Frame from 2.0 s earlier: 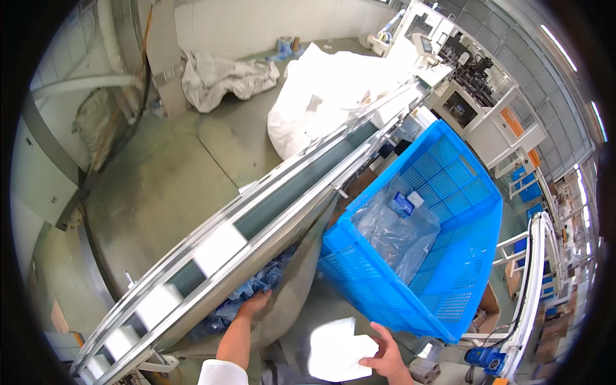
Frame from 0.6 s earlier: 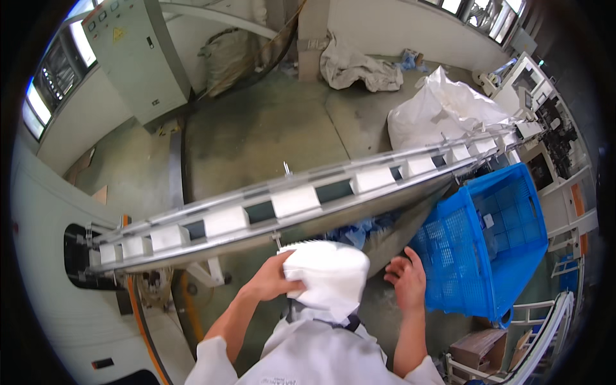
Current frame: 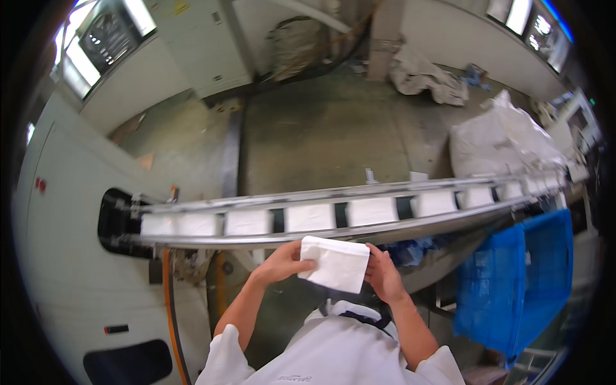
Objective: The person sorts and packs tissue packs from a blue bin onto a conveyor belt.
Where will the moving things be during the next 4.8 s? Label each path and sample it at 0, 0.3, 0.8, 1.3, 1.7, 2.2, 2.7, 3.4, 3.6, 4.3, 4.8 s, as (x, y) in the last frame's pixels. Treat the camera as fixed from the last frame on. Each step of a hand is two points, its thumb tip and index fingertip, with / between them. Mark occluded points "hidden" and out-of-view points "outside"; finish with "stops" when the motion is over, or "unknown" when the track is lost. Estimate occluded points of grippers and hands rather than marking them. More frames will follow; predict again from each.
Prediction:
white tissue stack: (334, 264) (288, 245) (237, 219) (318, 221) hidden hidden hidden hidden hidden hidden hidden
tissue pack (white tissue stack): hidden hidden hidden hidden (513, 281) (470, 283) (544, 263) (479, 244) (468, 255) (459, 323) (473, 307)
blue plastic wrapper: hidden hidden hidden hidden hidden hidden hidden hidden hidden (450, 308) (416, 251)
left hand: (314, 263)/(316, 249) (269, 247)/(273, 243) (223, 220)/(229, 218) (300, 214)/(299, 208) (428, 283)/(420, 281) (458, 279)/(447, 277) (552, 258)/(551, 234) (477, 266)/(466, 237) (470, 279)/(462, 249) (455, 334)/(455, 314) (420, 265)/(415, 259)
right hand: (386, 249)/(363, 244) (332, 231)/(318, 232) (285, 196)/(282, 203) (428, 252)/(420, 247) (533, 259)/(534, 258) (474, 295)/(487, 283) (551, 280)/(566, 261) (492, 258)/(491, 250) (486, 267)/(486, 262) (482, 336)/(493, 304) (491, 304)/(499, 289)

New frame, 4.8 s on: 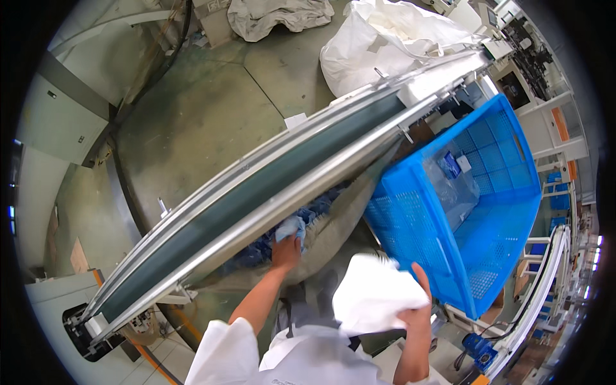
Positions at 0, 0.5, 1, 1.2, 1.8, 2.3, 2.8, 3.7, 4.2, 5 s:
tissue pack (white tissue stack): (375, 295) (361, 305) (389, 325) (386, 352) (331, 354) outside (205, 332) (167, 318) (126, 291) hidden
left hand: (300, 244)/(294, 238) (304, 228)/(301, 224) (329, 261)/(327, 246) (364, 322)/(391, 304) outside/(334, 357) outside/(237, 372) (183, 354)/(167, 312) (137, 337)/(143, 306) (111, 311)/(113, 300) (137, 293)/(133, 295)
right hand: (389, 303)/(408, 263) (372, 314)/(393, 283) (414, 352)/(437, 304) (413, 365)/(438, 321) (419, 330)/(410, 309) (321, 330)/(290, 317) (213, 359)/(214, 316) (169, 334)/(161, 291) (116, 311)/(115, 283) (468, 196)/(468, 192)

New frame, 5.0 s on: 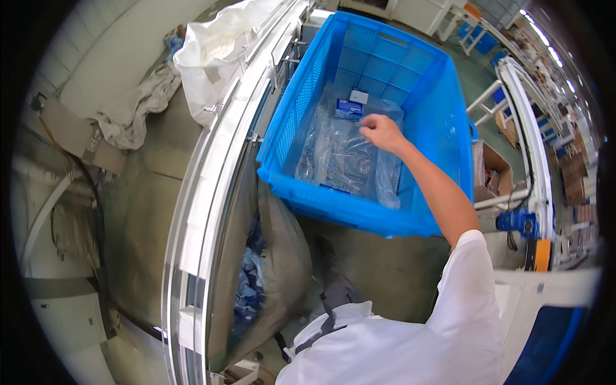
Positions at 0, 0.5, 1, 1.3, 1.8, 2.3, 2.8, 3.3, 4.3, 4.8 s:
tissue pack (white tissue stack): (335, 189) (324, 211) (362, 122) (274, 240) (216, 292) (324, 310) (339, 316) (334, 318) (325, 313) (357, 319)
blue plastic wrapper: hidden hidden hidden hidden hidden (305, 289) (292, 349) (259, 277) hidden hidden
left hand: outside (283, 370)/(287, 376) (307, 215)/(276, 196) (236, 257)/(219, 229) (208, 328)/(198, 311) (312, 356)/(307, 326) (330, 353)/(312, 337) (264, 284)/(250, 276) (309, 358)/(286, 345) (356, 353)/(355, 321)
right hand: (360, 135)/(361, 130) (332, 217)/(328, 192) (375, 105)/(361, 115) (355, 96)/(330, 108) (228, 297)/(227, 281) (294, 289)/(290, 286) (365, 332)/(336, 295) (337, 313)/(332, 272) (364, 334)/(347, 344) (412, 276)/(385, 275)

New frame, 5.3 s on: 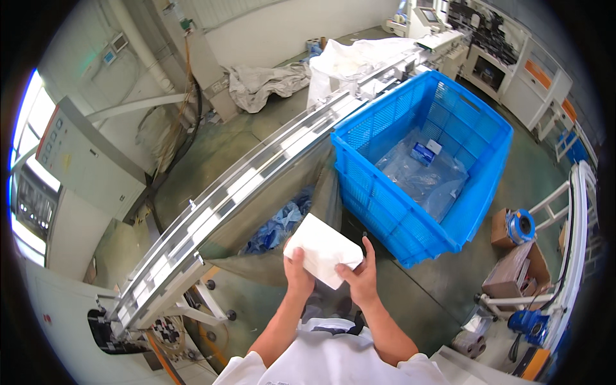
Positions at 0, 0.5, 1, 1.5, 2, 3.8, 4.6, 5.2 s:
tissue pack (white tissue stack): (322, 250) (315, 283) (240, 239) (239, 240) (201, 235) hidden hidden hidden
tissue pack (white tissue stack): (423, 153) (423, 153) (423, 153) (423, 153) (423, 153) (423, 153) (374, 182) (394, 141)
tissue pack (white tissue stack): (434, 146) (434, 146) (434, 146) (434, 146) (434, 146) (431, 147) (369, 202) hidden
left hand: (298, 248)/(296, 235) (247, 245)/(251, 238) (205, 219)/(238, 218) (225, 246)/(220, 224) (189, 238)/(194, 209) (357, 170)/(358, 168) (365, 163)/(368, 161) (341, 154)/(331, 130)
right hand: (339, 268)/(364, 239) (318, 279)/(339, 230) (249, 251)/(264, 212) (250, 241)/(263, 219) (264, 211)/(268, 208) (427, 148)/(431, 154) (385, 185)/(383, 178) (415, 126)/(400, 136)

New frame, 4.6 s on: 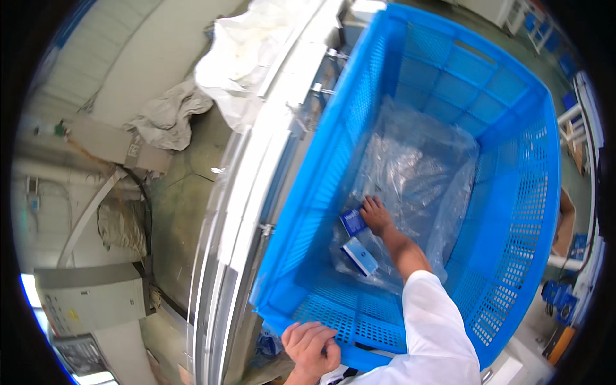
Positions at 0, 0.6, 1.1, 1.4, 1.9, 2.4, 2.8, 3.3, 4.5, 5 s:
tissue pack (white tissue stack): (354, 220) (374, 301) outside outside outside outside outside outside outside outside
blue plastic wrapper: hidden hidden hidden hidden hidden hidden hidden hidden outside (291, 326)
left hand: (328, 340)/(333, 336) outside/(248, 379) outside outside outside outside outside outside outside (287, 323)/(279, 314)
right hand: (371, 220)/(365, 210) (413, 297)/(380, 294) outside outside outside outside outside outside outside outside/(337, 378)

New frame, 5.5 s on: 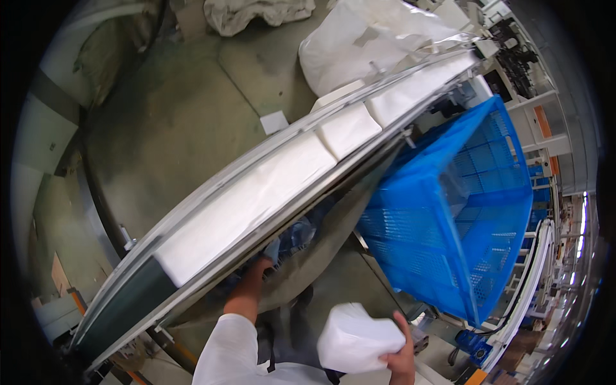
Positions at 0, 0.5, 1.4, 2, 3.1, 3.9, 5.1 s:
tissue pack (white tissue stack): (358, 339) (391, 381) (297, 341) (222, 195) hidden hidden hidden
tissue pack (white tissue stack): hidden hidden hidden hidden (478, 188) (351, 310) (411, 379)
left hand: (280, 250)/(274, 243) (323, 325)/(324, 309) (282, 354)/(272, 302) (206, 213)/(213, 207) (460, 218)/(442, 196) (329, 338)/(307, 310) outside/(409, 372)
right hand: (375, 350)/(392, 314) outside/(434, 345) (428, 297)/(418, 265) (397, 223)/(370, 204) (478, 211)/(490, 194) (399, 324)/(398, 296) (382, 361)/(376, 361)

